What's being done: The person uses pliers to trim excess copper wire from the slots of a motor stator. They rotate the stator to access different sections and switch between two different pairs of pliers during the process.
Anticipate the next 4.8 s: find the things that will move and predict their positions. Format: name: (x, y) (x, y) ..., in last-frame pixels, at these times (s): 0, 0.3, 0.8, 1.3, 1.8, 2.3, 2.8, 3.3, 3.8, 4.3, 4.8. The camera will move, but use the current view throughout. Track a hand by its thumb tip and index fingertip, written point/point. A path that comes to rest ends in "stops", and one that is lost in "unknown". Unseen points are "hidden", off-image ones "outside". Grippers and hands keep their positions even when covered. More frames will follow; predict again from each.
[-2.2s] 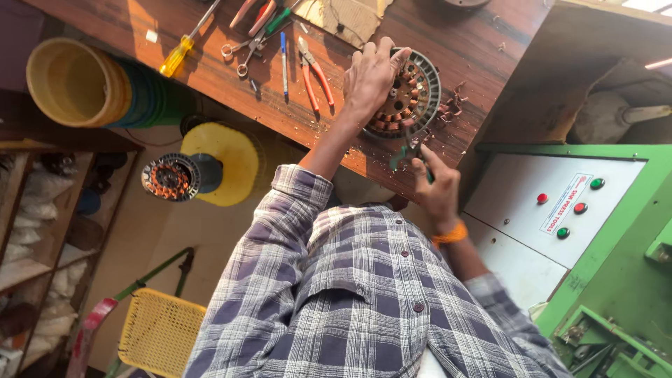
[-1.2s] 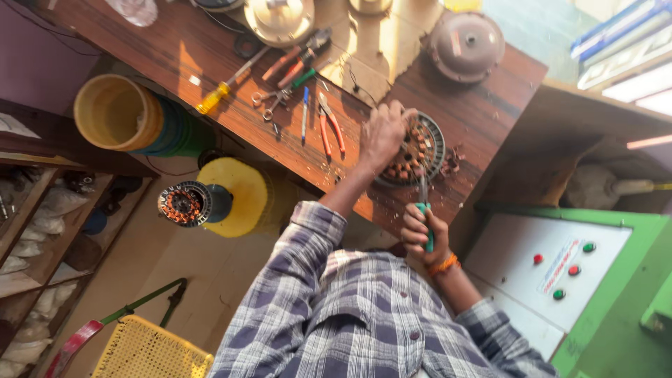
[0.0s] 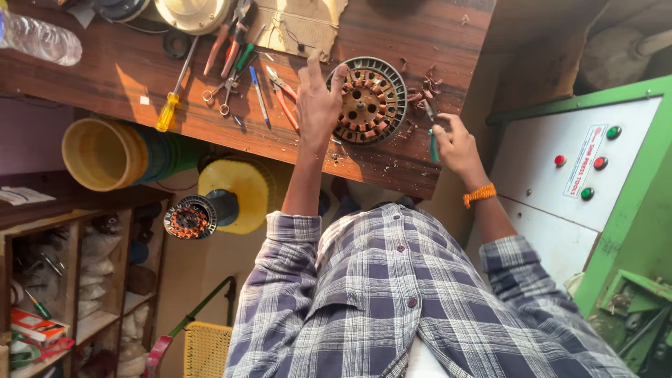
motor stator with copper windings: (366, 101) (373, 99) (379, 101) (384, 100) (387, 98) (388, 99) (379, 92) (383, 85) (370, 81) (364, 81) (367, 89)
teal-handled needle-nose pliers: (433, 128) (416, 154) (414, 157) (404, 155) (420, 164) (417, 167) (410, 157) (412, 137) (435, 124) (431, 121) (411, 132)
left hand: (345, 65)/(320, 49) (370, 65)/(359, 52) (375, 67)/(365, 53) (394, 80)/(373, 51) (405, 82)/(362, 25) (406, 84)/(360, 27) (396, 74)/(341, 28) (390, 64)/(342, 26) (384, 135)/(392, 59) (387, 107)/(374, 30) (363, 31)/(354, 29)
right hand: (436, 127)/(442, 116) (425, 164)/(426, 143) (418, 166)/(418, 144) (400, 168)/(402, 150) (424, 163)/(424, 181) (427, 168)/(428, 182) (397, 175)/(401, 180) (415, 146)/(417, 143) (430, 139)/(439, 142) (432, 127)/(439, 110) (415, 139)/(414, 121)

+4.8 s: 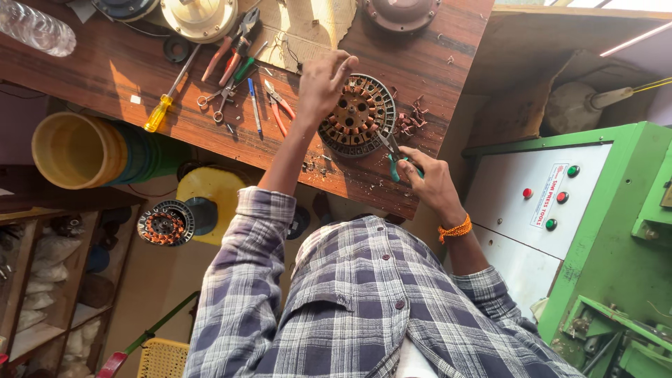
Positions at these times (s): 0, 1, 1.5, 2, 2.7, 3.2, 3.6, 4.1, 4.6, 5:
teal-handled needle-nose pliers: (396, 155) (394, 158) (387, 168) (381, 157) (415, 174) (410, 156) (410, 164) (443, 147) (436, 102) (430, 121)
left hand: (358, 59)/(349, 57) (371, 81)/(381, 68) (378, 68)/(373, 69) (359, 69)/(355, 73) (354, 51)/(349, 61) (352, 54)/(343, 68) (354, 54)/(355, 61) (289, 103)/(295, 114) (320, 274)/(318, 276) (324, 259)/(323, 256)
right hand: (400, 162)/(399, 146) (395, 159)/(402, 139) (392, 171)/(391, 175) (373, 178)/(361, 170) (409, 179)/(413, 177) (416, 144)/(419, 132) (422, 161)/(427, 145) (455, 140)/(448, 140) (451, 71)/(459, 74) (481, 86)/(479, 81)

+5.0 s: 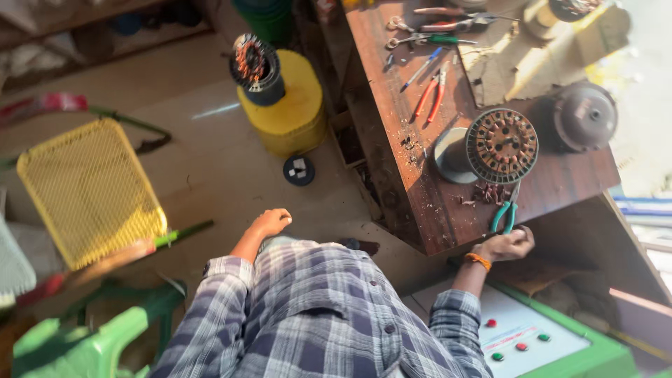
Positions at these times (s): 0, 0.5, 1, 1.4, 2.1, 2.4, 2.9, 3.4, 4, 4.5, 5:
motor stator with copper windings: (502, 146) (502, 146) (502, 146) (502, 146) (502, 146) (502, 146) (502, 146) (502, 146) (471, 157) (476, 154) (512, 145)
red-handled cutting pliers: (433, 92) (433, 92) (433, 92) (431, 88) (416, 181) (444, 182) (484, 198) (473, 185) (467, 187) (466, 180) (471, 183)
left hand: (291, 219)/(291, 216) (232, 227)/(234, 228) (264, 189)/(267, 189) (264, 171)/(265, 174) (388, 186)/(379, 201) (394, 180)/(380, 193) (432, 187)/(432, 177) (497, 94)/(497, 97) (470, 139)/(444, 138) (468, 137)/(448, 134) (479, 127)/(470, 121)
right hand: (526, 227)/(527, 223) (361, 227)/(360, 223) (424, 110)/(429, 107) (407, 105)/(428, 94) (396, 205)/(406, 193) (410, 207)/(424, 190) (457, 225)/(466, 204) (452, 204)/(458, 185) (427, 219)/(437, 201) (422, 217)/(429, 195) (444, 209)/(440, 188)

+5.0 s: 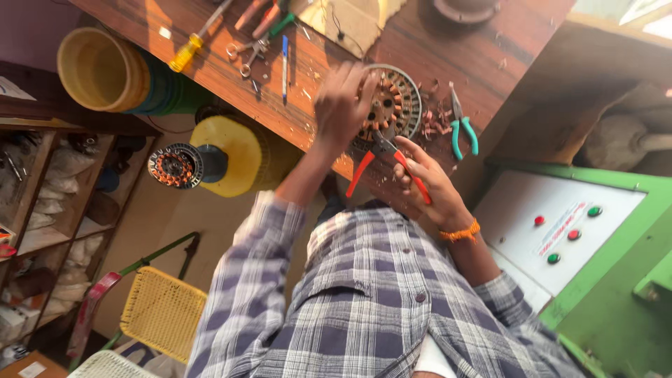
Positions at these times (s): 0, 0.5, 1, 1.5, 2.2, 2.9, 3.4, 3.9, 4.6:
motor stator with copper windings: (382, 106) (372, 107) (372, 107) (372, 107) (372, 107) (399, 106) (396, 104) (401, 108) (400, 118)
red-handled cutting pliers: (384, 156) (393, 153) (400, 142) (409, 132) (407, 145) (403, 161) (403, 153) (404, 156) (394, 178)
left hand: (376, 74)/(368, 72) (389, 192)/(379, 197) (357, 152)/(368, 153) (394, 154)/(411, 153) (362, 137)/(367, 154) (406, 54)/(402, 36) (396, 60)/(397, 56) (414, 48)/(403, 62) (417, 73)/(399, 88)
right hand: (408, 163)/(399, 139) (401, 159)/(377, 166) (387, 154)/(386, 161) (410, 136)/(413, 128) (435, 154)/(431, 139) (431, 170)/(427, 157) (431, 164)/(422, 154) (431, 169)/(422, 159) (415, 189)/(422, 176)

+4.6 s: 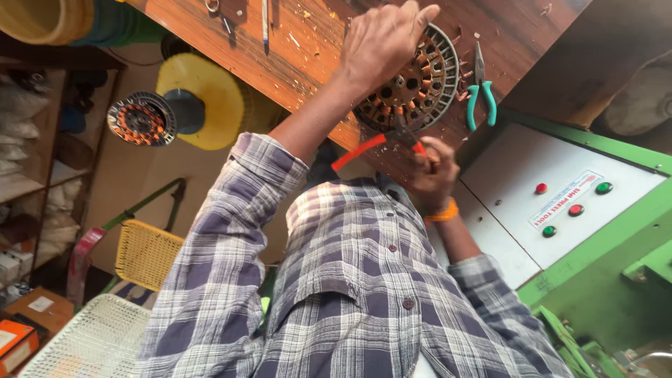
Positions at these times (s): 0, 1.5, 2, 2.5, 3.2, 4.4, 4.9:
motor stator with copper windings: (407, 76) (380, 40) (380, 40) (398, 18) (392, 14) (396, 10) (390, 30)
red-handled cutting pliers: (394, 138) (382, 103) (390, 100) (388, 93) (403, 124) (399, 69) (384, 77)
left hand: (434, 11)/(408, 28) (357, 109)/(338, 115) (398, 159)/(383, 163) outside outside outside outside
right hand: (415, 150)/(425, 136) (410, 131)/(414, 105) (403, 100)/(372, 117) (374, 114)/(371, 112) (401, 134)/(400, 132) (425, 85)/(421, 69) (417, 87)/(427, 80)

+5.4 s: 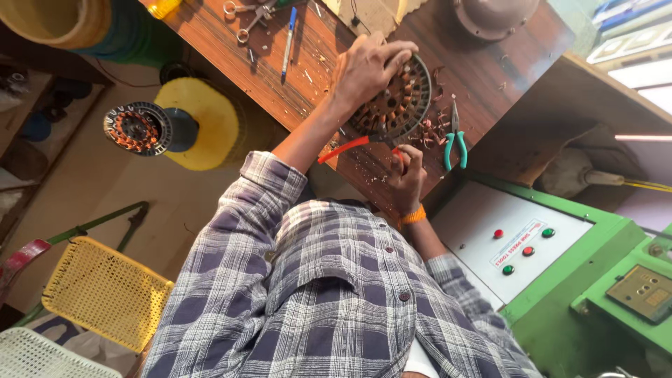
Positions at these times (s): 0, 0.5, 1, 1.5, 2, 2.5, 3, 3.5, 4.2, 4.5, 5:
motor stator with copper windings: (388, 94) (383, 112) (370, 122) (370, 122) (370, 122) (370, 122) (370, 122) (370, 122) (405, 118) (410, 125) (391, 125)
red-handled cutting pliers: (376, 141) (373, 144) (380, 140) (375, 133) (382, 118) (382, 118) (393, 119) (392, 138) (389, 137) (389, 146) (378, 152)
left hand: (407, 53)/(410, 46) (410, 64)/(409, 58) (359, 183)/(352, 189) (358, 152)/(363, 157) (349, 125)/(359, 132) (369, 126)/(377, 142) (376, 129)/(382, 149) (357, 134)/(350, 135) (393, 43)/(389, 35) (392, 51)/(387, 37) (359, 57)/(357, 51)
right hand: (395, 153)/(401, 145) (394, 156)/(394, 137) (393, 152)/(398, 135) (372, 145)/(356, 148) (379, 130)/(364, 137) (382, 129)/(384, 107) (397, 126)/(399, 110) (413, 160)/(413, 144) (415, 148)/(410, 129) (416, 158)/(412, 138) (404, 167)/(398, 150)

